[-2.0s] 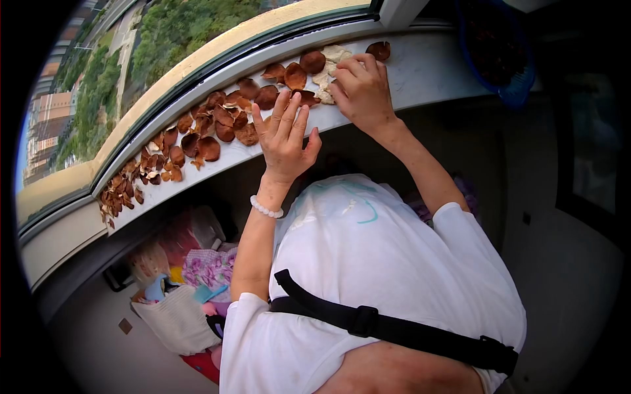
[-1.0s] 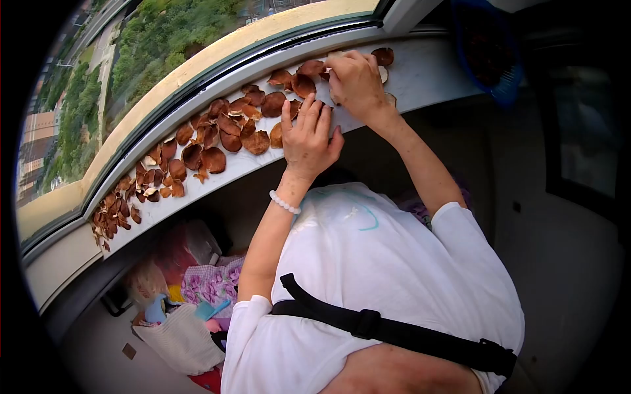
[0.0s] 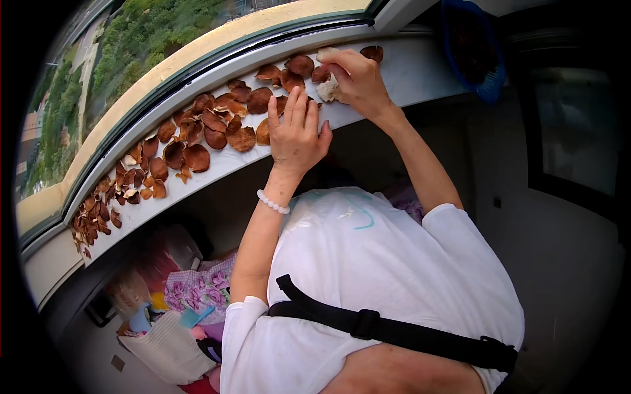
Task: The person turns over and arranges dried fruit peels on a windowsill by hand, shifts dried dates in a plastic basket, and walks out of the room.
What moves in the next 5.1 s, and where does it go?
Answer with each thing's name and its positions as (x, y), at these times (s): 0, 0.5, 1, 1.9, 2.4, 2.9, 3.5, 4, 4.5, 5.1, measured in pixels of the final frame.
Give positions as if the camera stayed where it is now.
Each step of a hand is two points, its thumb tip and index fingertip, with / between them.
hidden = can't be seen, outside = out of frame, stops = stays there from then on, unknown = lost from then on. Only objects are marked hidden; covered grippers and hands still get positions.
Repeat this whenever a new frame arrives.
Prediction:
large dark brown dried peel: (328, 91) (328, 91) (328, 91) (335, 83) (345, 86) (345, 86) hidden hidden hidden hidden
oval brown dried peel: hidden hidden hidden hidden (385, 106) (410, 77) (416, 72) stops
curled dried peel with pale inside: hidden hidden hidden (357, 61) (357, 61) (357, 61) (349, 69) (359, 80) stops
left hand: (323, 121)/(314, 102) (318, 119)/(314, 101) (320, 119)/(317, 99) (325, 120)/(321, 98) (332, 127)/(335, 102) (360, 115)/(359, 92) (358, 115)/(356, 92) (357, 116)/(355, 93) (360, 118)/(356, 92) (360, 116)/(351, 92)
right hand: (328, 66)/(322, 63) (329, 91)/(329, 85) (343, 71)/(340, 63) (349, 81)/(346, 75) (374, 118)/(376, 104) (391, 76)/(394, 63) (349, 67)/(345, 50) (359, 90)/(358, 85) (344, 52)/(348, 48) (341, 68)/(343, 64)

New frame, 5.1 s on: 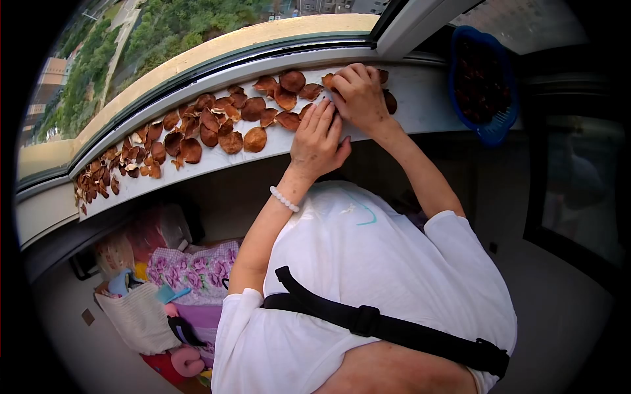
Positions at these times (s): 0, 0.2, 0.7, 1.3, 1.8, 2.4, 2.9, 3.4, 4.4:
dark cupped dried peel: (382, 76) (380, 75) (376, 72) (365, 75) hidden hidden hidden (360, 74) (360, 74)
oval brown dried peel: (389, 101) (389, 101) (389, 101) (389, 101) (389, 101) (389, 101) (389, 101) (375, 107) (351, 116)
left hand: (345, 139)/(339, 113) (343, 136)/(340, 113) (352, 141)/(355, 108) (351, 141)/(351, 109) (352, 140)/(343, 107) unknown
right hand: (335, 89)/(337, 84) (342, 84)/(340, 77) (365, 93)/(371, 81) (371, 91)/(368, 82) (355, 83)/(356, 79) (352, 79)/(347, 72) (349, 76)/(351, 75) (382, 84)/(380, 75) (362, 123)/(358, 106)

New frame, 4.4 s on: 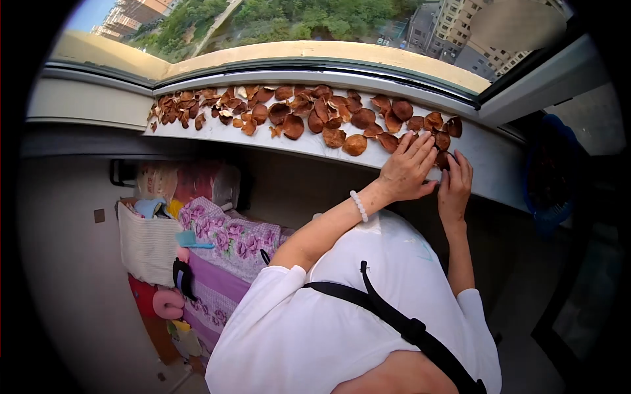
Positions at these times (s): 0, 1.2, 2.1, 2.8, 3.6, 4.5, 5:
round reddish-brown dried peel: (293, 126) (293, 126) (293, 126) (288, 123) hidden (269, 114) hidden
left hand: (434, 181)/(434, 150) (252, 118)/(226, 104) (244, 106)/(233, 94) (289, 121)/(285, 96) (288, 101)/(276, 81) (349, 139)/(352, 109) (360, 126)/(365, 104)
right hand: (447, 170)/(449, 154) (449, 155)/(454, 146) stops

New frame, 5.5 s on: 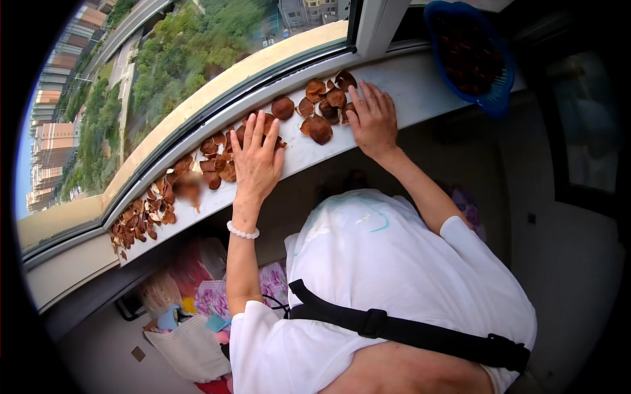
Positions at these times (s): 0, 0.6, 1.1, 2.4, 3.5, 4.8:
dark cupped dried peel: (345, 81) (345, 81) (339, 80) (325, 87) stops
left hand: (281, 148)/(278, 119) (309, 136)/(307, 107) (299, 142)/(296, 112) (375, 156)/(380, 151) (434, 100)/(438, 80) (452, 95)/(450, 68)
right hand: (350, 112)/(352, 86) (350, 111)/(353, 86) (332, 111)/(343, 83) (490, 113)/(493, 106) (466, 67)/(463, 50) (446, 46)/(447, 31)

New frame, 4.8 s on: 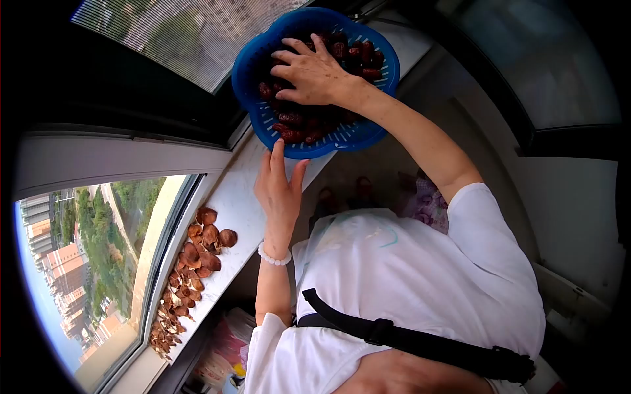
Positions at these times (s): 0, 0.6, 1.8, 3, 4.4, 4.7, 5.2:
left hand: (305, 160)/(281, 138) (308, 157)/(283, 138) (300, 161)/(278, 140) (280, 161)/(279, 170) (428, 192)/(425, 181) (423, 189)/(417, 177) (456, 173)/(447, 162)
right hand: (281, 93)/(275, 71) (316, 135)/(296, 128) (330, 81)/(322, 73) (411, 121)/(422, 131) (442, 189)/(436, 173) (442, 181)/(440, 175) (453, 177)/(452, 177)

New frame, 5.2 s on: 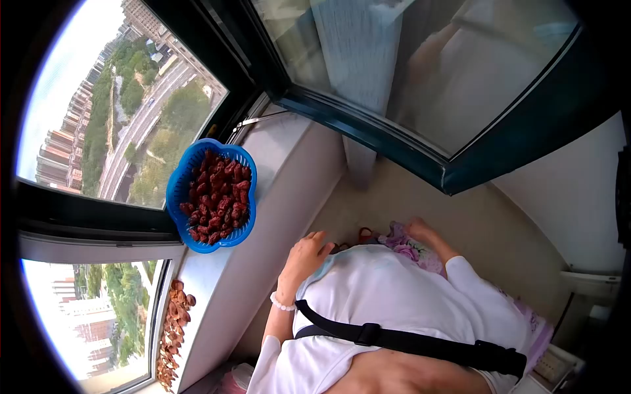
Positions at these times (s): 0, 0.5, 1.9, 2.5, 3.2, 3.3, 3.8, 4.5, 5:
left hand: (334, 246)/(328, 236) (329, 240)/(326, 230) (483, 203)/(478, 203) (547, 214)/(543, 212) (545, 222)/(542, 219) (542, 220)/(540, 218) (561, 238)/(559, 235) (563, 245)/(561, 240) (574, 258)/(571, 256)
right hand: (405, 231)/(405, 231) (427, 258)/(428, 260) (473, 290)/(464, 296) (470, 289)/(466, 294) (470, 218)/(465, 214) (480, 205)/(475, 202) (517, 230)/(512, 226) (510, 321)/(508, 319) (541, 308)/(539, 306)

